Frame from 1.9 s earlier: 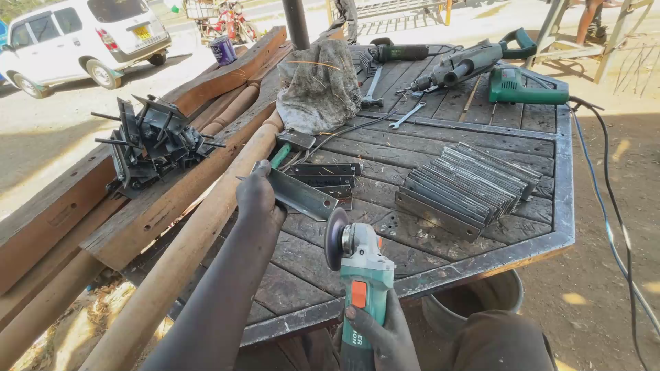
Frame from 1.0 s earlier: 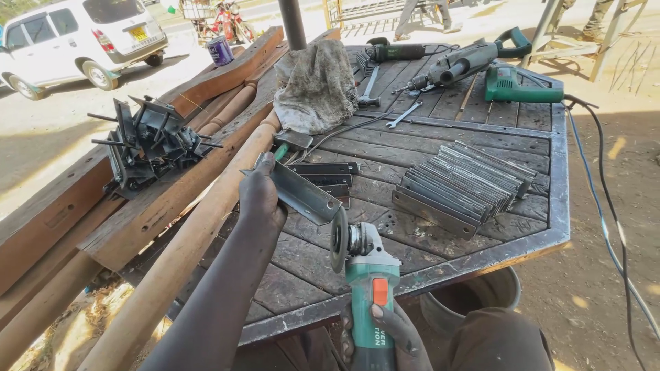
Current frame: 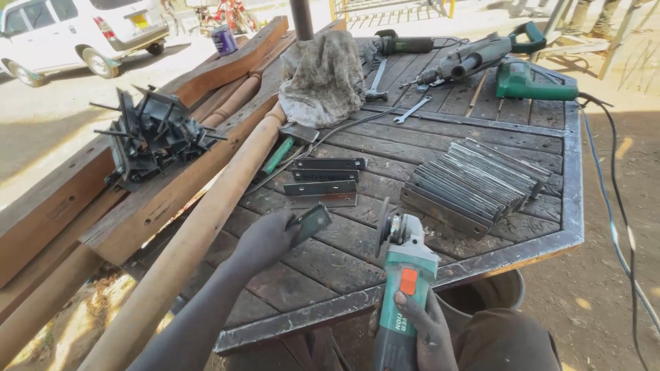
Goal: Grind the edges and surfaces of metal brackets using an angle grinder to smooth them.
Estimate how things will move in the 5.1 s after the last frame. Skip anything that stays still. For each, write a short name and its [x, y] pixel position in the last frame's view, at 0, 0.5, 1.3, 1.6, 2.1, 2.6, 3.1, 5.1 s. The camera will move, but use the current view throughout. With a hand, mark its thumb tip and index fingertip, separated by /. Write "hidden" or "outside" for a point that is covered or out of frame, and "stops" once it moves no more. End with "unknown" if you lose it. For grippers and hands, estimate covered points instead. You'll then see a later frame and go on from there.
teal angle grinder: [408, 274] [403, 275] [402, 276] [403, 274] [403, 273] [405, 275] [405, 273] [513, 278]
steel angle bracket: [304, 227] [318, 207] [325, 195] [325, 194] [324, 193] [324, 193] [324, 193] hidden
left hand: [297, 225]/[291, 232] [306, 214]/[308, 221] [317, 196]/[319, 181] [314, 191]/[317, 187] [335, 166]/[335, 144] [322, 157]/[330, 160] [335, 179]/[331, 157] [414, 208]/[434, 199]
right hand: [397, 292]/[395, 275] [385, 295]/[392, 275] [385, 295]/[400, 263] [384, 294]/[398, 267] [384, 292]/[398, 268] [385, 296]/[401, 270] [386, 294]/[398, 268] [504, 303]/[452, 297]

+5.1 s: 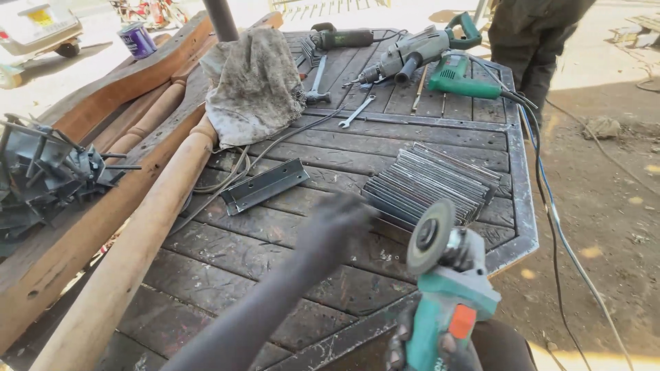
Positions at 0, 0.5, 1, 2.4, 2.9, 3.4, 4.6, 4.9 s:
teal angle grinder: [452, 307] [452, 281] [452, 253] [396, 222] [400, 231] [404, 243] stops
steel angle bracket: [392, 222] [378, 218] [307, 215] [320, 222] [331, 231] stops
left hand: [353, 231]/[372, 221] [362, 232]/[357, 229] [283, 198]/[309, 215] [301, 224]/[302, 228] [312, 234]/[315, 234] [309, 231]/[312, 234] [311, 233]/[313, 236] [310, 236]/[314, 229]

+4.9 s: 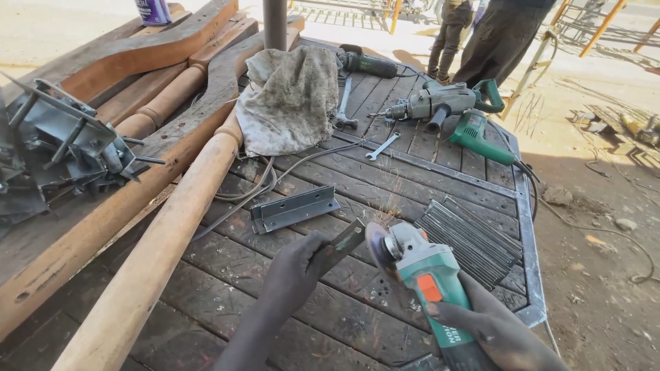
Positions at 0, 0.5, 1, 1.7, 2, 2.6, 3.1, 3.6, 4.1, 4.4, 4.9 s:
teal angle grinder: [431, 278] [416, 274] [406, 258] [396, 283] [371, 288] [376, 275] [395, 267] [379, 271] [379, 262] [380, 267] [391, 261]
steel angle bracket: [336, 248] [317, 245] [313, 243] [291, 222] [280, 224] [291, 218] [288, 220] [291, 222] [298, 224] [297, 218] [298, 216]
left hand: [329, 255]/[333, 249] [301, 230]/[305, 250] [297, 228]/[309, 245] [278, 227]/[278, 211] [257, 216]/[272, 216] [274, 213]/[294, 204] [274, 209]/[282, 214] [279, 202]/[280, 213] [288, 204]/[290, 214] [286, 201]/[288, 209] [283, 199]/[286, 203]
right hand: [427, 306]/[417, 277] [402, 308]/[410, 260] [387, 288]/[410, 273] [381, 315]/[398, 287] [360, 322]/[386, 282] [369, 308]/[396, 283] [382, 294]/[412, 278] [373, 300]/[396, 277] [375, 289]/[399, 268] [373, 294]/[397, 273] [385, 290]/[407, 262]

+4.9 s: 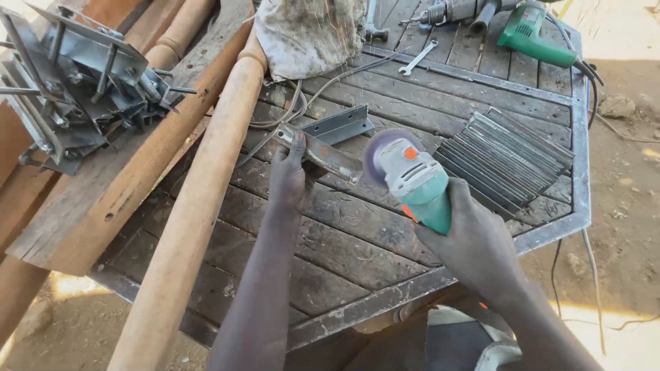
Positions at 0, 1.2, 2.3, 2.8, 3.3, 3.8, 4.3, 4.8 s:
teal angle grinder: [425, 198] [419, 215] [408, 231] [388, 227] [403, 233] [430, 223] [421, 219] [438, 219]
steel angle bracket: [319, 154] [322, 164] [278, 156] [286, 157] [284, 156] [338, 151] [344, 162] [353, 158]
left hand: [300, 136]/[304, 140] [306, 153]/[305, 155] [247, 129]/[265, 118] [259, 130]/[278, 124] [228, 142]/[264, 115] [326, 139]/[328, 145] [339, 148]/[337, 158] [352, 171]/[350, 156]
right hand: [418, 229]/[444, 198] [407, 241]/[436, 194] [411, 241]/[388, 244] [388, 238]/[376, 234] [395, 247]/[393, 235] [430, 235]/[413, 230] [427, 231]/[402, 229] [433, 234]/[424, 215]

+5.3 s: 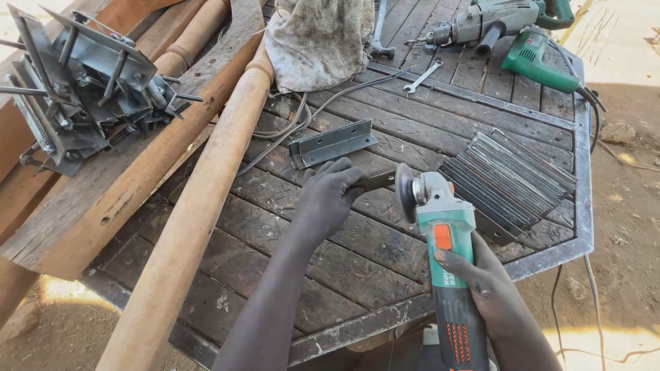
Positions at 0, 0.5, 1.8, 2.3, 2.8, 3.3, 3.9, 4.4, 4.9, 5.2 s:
teal angle grinder: [449, 237] [443, 238] [471, 238] [488, 240] [567, 250] [600, 266] [483, 222] [463, 213] [472, 209] [479, 217]
steel angle bracket: [366, 183] [361, 185] [338, 181] [333, 169] [331, 141] stops
steel angle bracket: hidden hidden hidden hidden [480, 207] [485, 205] [390, 192] [376, 191] [377, 190] [391, 174]
left hand: [361, 189]/[368, 174] [357, 194]/[365, 188] [349, 196]/[349, 186] [334, 167]/[330, 164] [407, 158]/[414, 161] [479, 214]/[464, 206] [381, 165]/[384, 191] [374, 159]/[374, 186] [372, 157]/[370, 184] [382, 166]/[370, 179]
right hand: [438, 253]/[436, 230] [424, 259]/[442, 237] [454, 259]/[465, 220] [469, 260]/[476, 230] [543, 267]/[553, 237] [577, 282]/[583, 260] [458, 244]/[477, 223] [434, 234]/[464, 209] [444, 230]/[471, 205] [453, 236]/[474, 211]

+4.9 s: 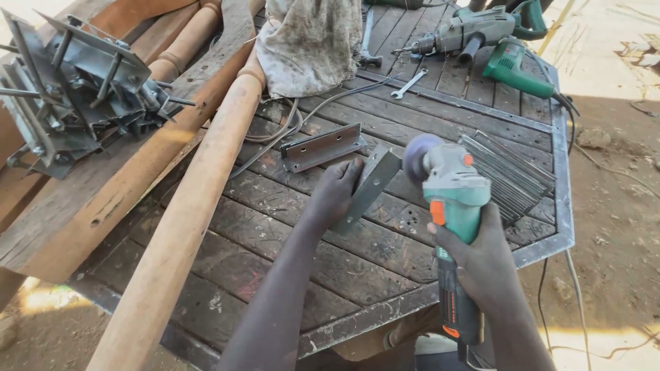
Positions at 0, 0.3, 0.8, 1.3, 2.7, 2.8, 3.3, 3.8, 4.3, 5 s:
teal angle grinder: [456, 206] [462, 213] [466, 226] [462, 228] [451, 230] [448, 230] [458, 231] [457, 233] [447, 231] [462, 224]
steel angle bracket: [366, 190] [379, 174] [390, 183] [385, 181] [377, 172] [373, 175] [356, 179] [354, 175] [364, 166] [364, 161]
left hand: [361, 160]/[359, 185] [371, 168]/[359, 181] [367, 190]/[381, 178] [380, 186]/[372, 187] [362, 179]/[366, 178] [364, 184]/[368, 180] [362, 191]/[357, 178] [333, 173]/[347, 163] [353, 167]/[353, 156] [351, 164]/[347, 165]
right hand: [430, 226]/[454, 202] [439, 232]/[458, 209] [443, 248]/[472, 239] [441, 249]/[468, 238] [435, 248]/[441, 221] [433, 250]/[441, 221] [442, 249]/[453, 227] [440, 251]/[450, 231] [429, 252]/[461, 242] [437, 244]/[465, 221]

